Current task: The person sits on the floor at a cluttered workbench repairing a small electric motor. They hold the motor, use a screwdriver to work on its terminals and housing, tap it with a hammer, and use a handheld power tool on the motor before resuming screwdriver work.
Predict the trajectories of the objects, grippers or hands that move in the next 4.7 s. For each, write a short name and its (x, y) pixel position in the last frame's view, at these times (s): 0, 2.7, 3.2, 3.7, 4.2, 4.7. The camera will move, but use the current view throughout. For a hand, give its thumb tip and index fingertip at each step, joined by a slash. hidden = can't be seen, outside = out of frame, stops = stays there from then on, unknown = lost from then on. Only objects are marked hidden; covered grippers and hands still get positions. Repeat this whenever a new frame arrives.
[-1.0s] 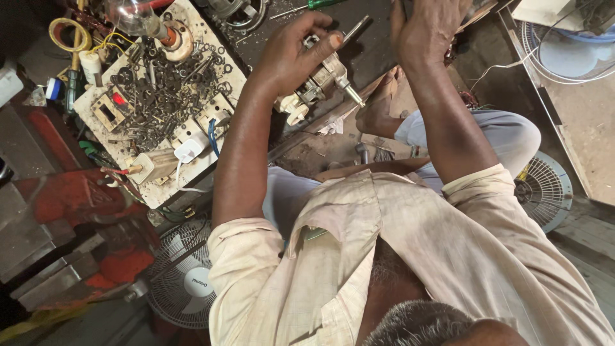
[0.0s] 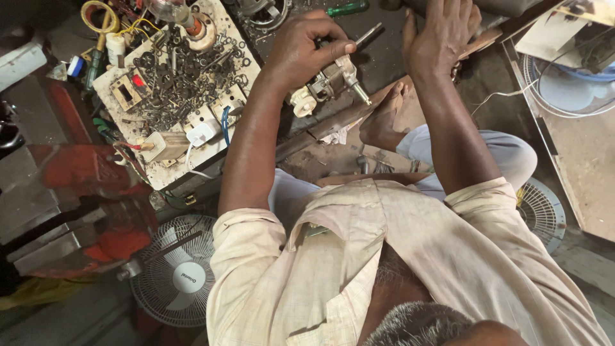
small metal fan motor with white gearbox: (327, 75) (353, 70) (335, 65) (344, 90) (337, 70) (342, 74)
ball-peen hammer with black handle: hidden hidden hidden hidden outside (431, 122)
left hand: (354, 50)/(344, 41) (357, 96)/(358, 30) (352, 80)/(336, 31) (295, 62)/(357, 42) (270, 56)/(334, 27) (280, 65)/(330, 39)

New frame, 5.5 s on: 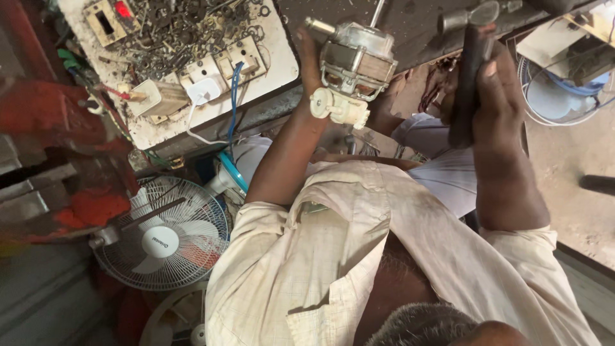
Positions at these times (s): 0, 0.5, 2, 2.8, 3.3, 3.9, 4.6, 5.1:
small metal fan motor with white gearbox: (354, 69) (362, 75) (377, 57) (377, 31) (383, 30) (367, 30) (362, 38) (374, 32)
ball-peen hammer with black handle: (470, 72) (468, 82) outside hidden hidden hidden hidden hidden
green-handled screwdriver: outside outside outside outside outside outside outside (436, 9)
left hand: (297, 29)/(353, 23) (312, 33)/(371, 31) (333, 9)/(377, 6) (365, 34)/outside (398, 46)/outside (357, 47)/outside (357, 64)/outside (365, 68)/(344, 12)
right hand: (479, 73)/(457, 59) (479, 81)/(457, 63) outside outside outside outside outside (427, 6)/outside

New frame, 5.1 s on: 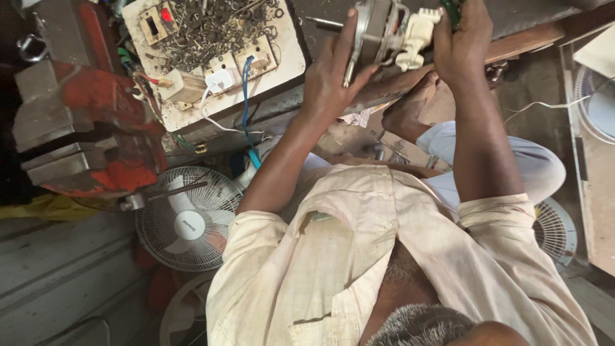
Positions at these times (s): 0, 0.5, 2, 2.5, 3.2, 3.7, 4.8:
small metal fan motor with white gearbox: (386, 34) (395, 39) (404, 46) (399, 45) (403, 36) (405, 39) (395, 37)
green-handled screwdriver: (450, 10) (514, 50) (435, 85) (438, 85) (455, 73) (453, 76) (445, 80)
left hand: (377, 69)/(351, 14) (397, 78)/(371, 19) (399, 74)/(385, 25) (383, 69)/(368, 20) (394, 65)/(370, 19) (392, 68)/(379, 27) (386, 67)/(381, 35)
right hand: (443, 8)/outside (515, 62)/(522, 51) (443, 94)/(450, 86) (458, 84)/(473, 67) (486, 76)/(495, 60) (491, 69)/(489, 62) (477, 78)/(477, 68)

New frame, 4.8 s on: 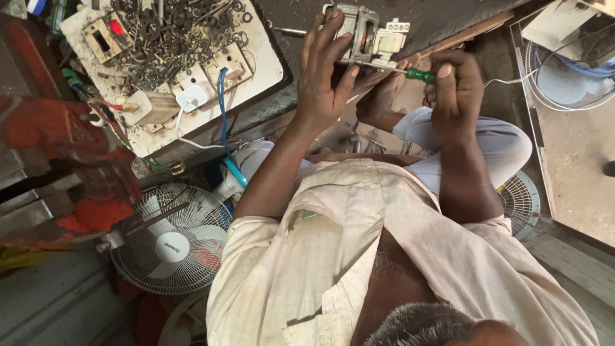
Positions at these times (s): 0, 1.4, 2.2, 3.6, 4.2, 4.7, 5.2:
small metal fan motor with white gearbox: (361, 36) (350, 32) (344, 27) (351, 29) stops
green-handled screwdriver: (412, 73) (401, 70) (397, 59) (401, 62) stops
left hand: (356, 66)/(348, 35) (344, 65)/(357, 50) (343, 57)/(348, 39) (347, 62)/(354, 47) (347, 62)/(354, 48) (346, 64)/(355, 47) (344, 67)/(359, 50)
right hand: (441, 68)/(440, 58) (412, 80)/(425, 59) (413, 61)/(418, 42) (425, 55)/(421, 48) (422, 53)/(417, 48) (416, 60)/(423, 44) (415, 70)/(428, 46)

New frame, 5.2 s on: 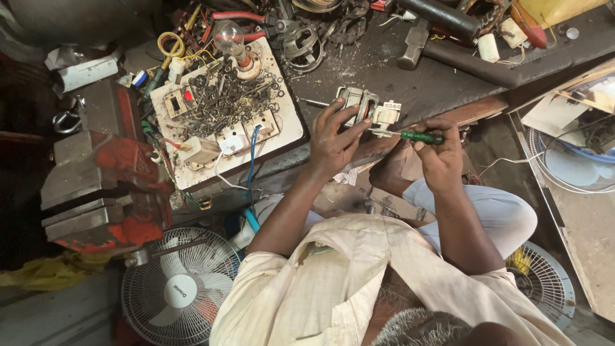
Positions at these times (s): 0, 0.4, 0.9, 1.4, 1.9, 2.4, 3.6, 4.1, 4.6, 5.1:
left hand: (357, 135)/(369, 122) (358, 135)/(370, 122) (360, 135)/(368, 120) (364, 135)/(357, 115) (363, 139)/(364, 128) (360, 140)/(370, 127) stops
right hand: (418, 140)/(427, 122) (421, 135)/(424, 125) (425, 131)/(423, 126) (426, 138)/(430, 129) (423, 143)/(435, 128) (426, 145)/(435, 131) (432, 138)/(428, 131) (426, 145)/(434, 127) (426, 135)/(427, 131) (418, 144)/(429, 127)

